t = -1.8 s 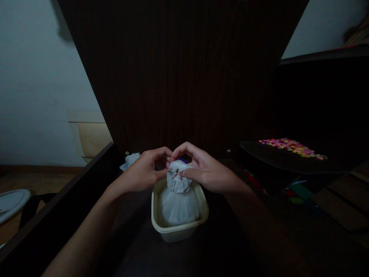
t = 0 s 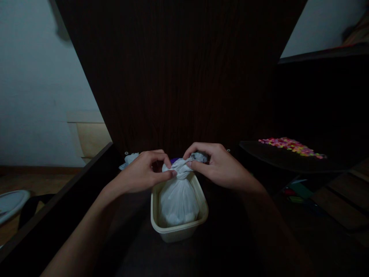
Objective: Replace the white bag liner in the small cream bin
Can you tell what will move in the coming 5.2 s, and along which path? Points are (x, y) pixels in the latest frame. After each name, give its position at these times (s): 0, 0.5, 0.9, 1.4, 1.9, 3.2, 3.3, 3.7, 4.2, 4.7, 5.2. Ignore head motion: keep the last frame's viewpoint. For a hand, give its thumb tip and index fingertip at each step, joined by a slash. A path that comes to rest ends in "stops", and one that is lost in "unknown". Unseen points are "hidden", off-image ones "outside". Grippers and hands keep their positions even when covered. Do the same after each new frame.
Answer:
left hand: (177, 173)/(172, 174) (186, 172)/(171, 169) (184, 178)/(181, 168) (184, 172)/(181, 181) (187, 181)/(186, 187) (189, 190)/(184, 188) (188, 192)/(183, 190) (193, 179)/(190, 177) (190, 186)/(191, 176) (184, 185)/(187, 172) (182, 171)/(186, 171)
right hand: (190, 162)/(183, 160) (185, 159)/(175, 158) (188, 154)/(180, 156) (183, 161)/(178, 144) (189, 164)/(182, 164) (190, 146)/(198, 155) (191, 145)/(200, 154) (181, 156)/(188, 156) (185, 158)/(190, 155) (195, 154)/(193, 152) (194, 157)/(187, 155)

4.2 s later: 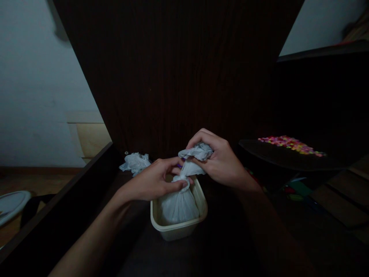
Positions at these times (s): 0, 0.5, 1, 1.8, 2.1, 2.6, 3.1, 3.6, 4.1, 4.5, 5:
left hand: (189, 184)/(190, 175) (183, 184)/(186, 171) (181, 170)/(186, 170) (181, 188)/(185, 179) (180, 175)/(184, 174) (176, 164)/(180, 161) (176, 161)/(175, 161) (175, 167)/(179, 166) (187, 170)/(177, 165) (188, 181)/(181, 169) (186, 166)/(164, 159)
right hand: (184, 157)/(189, 154) (195, 153)/(192, 150) (193, 156)/(186, 154) (187, 163)/(189, 165) (186, 155)/(191, 162) (184, 164)/(191, 167) (182, 165)/(191, 171) (188, 156)/(191, 162) (185, 155)/(189, 160) (194, 142)/(196, 140) (174, 191)/(164, 152)

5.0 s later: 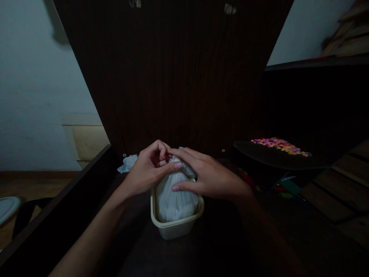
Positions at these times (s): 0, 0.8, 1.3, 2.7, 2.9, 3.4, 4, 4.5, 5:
filled white plastic bag: (176, 196) (230, 156) (214, 167) (220, 174) stops
small cream bin: (177, 225) (177, 225) (177, 225) (188, 230) (186, 230) (182, 224) (164, 195) (174, 189) (175, 194)
purple cloth: (182, 160) (182, 160) (182, 160) (168, 165) (168, 165) (177, 152) hidden (175, 224) (176, 209)
left hand: (185, 166)/(164, 160) (174, 157)/(170, 154) (146, 194)/(157, 160) (171, 276)/(167, 205) (173, 266)/(166, 202) (173, 253)/(162, 194) (173, 218)/(163, 177) (172, 221)/(163, 179) (172, 220)/(161, 181)
right hand: (173, 190)/(164, 154) (233, 135)/(234, 130) (218, 160)/(217, 159) (168, 174)/(170, 171) (174, 166)/(172, 166) (184, 141)/(182, 145) (181, 195)/(174, 189) (179, 208)/(174, 205) (189, 262)/(167, 211)

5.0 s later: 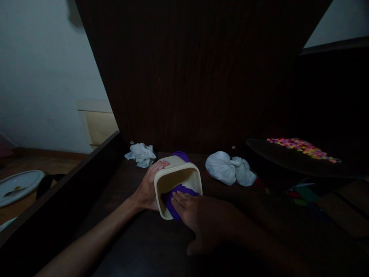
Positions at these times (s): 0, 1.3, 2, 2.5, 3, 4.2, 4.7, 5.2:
small cream bin: (178, 185) (179, 188) (176, 185) (175, 186) (174, 186) (179, 187) (170, 182) (170, 185)
purple cloth: (178, 199) (175, 188) (168, 192) (161, 207) (161, 205) (171, 193) (158, 202) (158, 206)
left hand: (172, 209)/(164, 170) (172, 217)/(164, 172) (171, 198)/(160, 168) unknown
right hand: (186, 250)/(168, 200) (165, 242)/(170, 205) (167, 221)/(166, 214) (171, 227)/(168, 228) (157, 261)/(167, 227) (160, 230)/(164, 218) (160, 221)/(161, 219) (157, 226)/(162, 220)

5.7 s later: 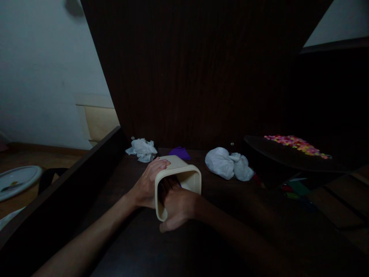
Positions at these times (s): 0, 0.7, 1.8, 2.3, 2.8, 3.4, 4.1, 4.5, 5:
purple cloth: (163, 201) (166, 207) hidden (180, 204) (173, 196) (176, 190) (185, 185) (178, 194) (167, 207)
left hand: (170, 205)/(166, 168) (167, 202)/(162, 162) (170, 205)/(168, 171) (169, 208)/(167, 165) (173, 209)/(173, 172) (169, 204)/(167, 169) (172, 202)/(173, 170) (170, 200)/(166, 170) (166, 203)/(163, 163)
right hand: (158, 233)/(163, 198) (162, 242)/(157, 207) (168, 222)/(167, 190) (183, 221)/(177, 201) (175, 221)/(172, 189) (166, 236)/(158, 197) (172, 239)/(168, 194) (159, 237)/(165, 212) (166, 239)/(160, 199)

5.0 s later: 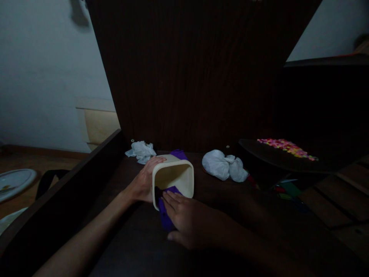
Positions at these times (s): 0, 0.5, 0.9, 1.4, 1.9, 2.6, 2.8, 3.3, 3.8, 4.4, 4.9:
small cream bin: (173, 180) (178, 172) (178, 177) (176, 178) stops
purple cloth: (166, 206) (173, 189) (163, 194) (166, 202) (167, 201) (167, 200) (172, 196) (168, 198) (164, 200) (165, 196) (166, 193)
left hand: (165, 203)/(163, 163) (166, 191)/(164, 162) (171, 198)/(168, 165) (170, 201)/(165, 163) (170, 203)/(165, 165) (167, 200)/(165, 163) (168, 201)/(166, 165) (170, 198)/(166, 166) (167, 204)/(165, 165) (169, 204)/(167, 168) (168, 199)/(166, 166)
right hand: (166, 237)/(159, 199) (177, 206)/(166, 188) (162, 203)/(162, 202) (154, 234)/(158, 198) (149, 232)/(148, 196) (167, 265)/(160, 197) (169, 255)/(165, 192) (146, 234)/(152, 198) (156, 253)/(154, 202) (156, 239)/(161, 189) (158, 262)/(155, 196)

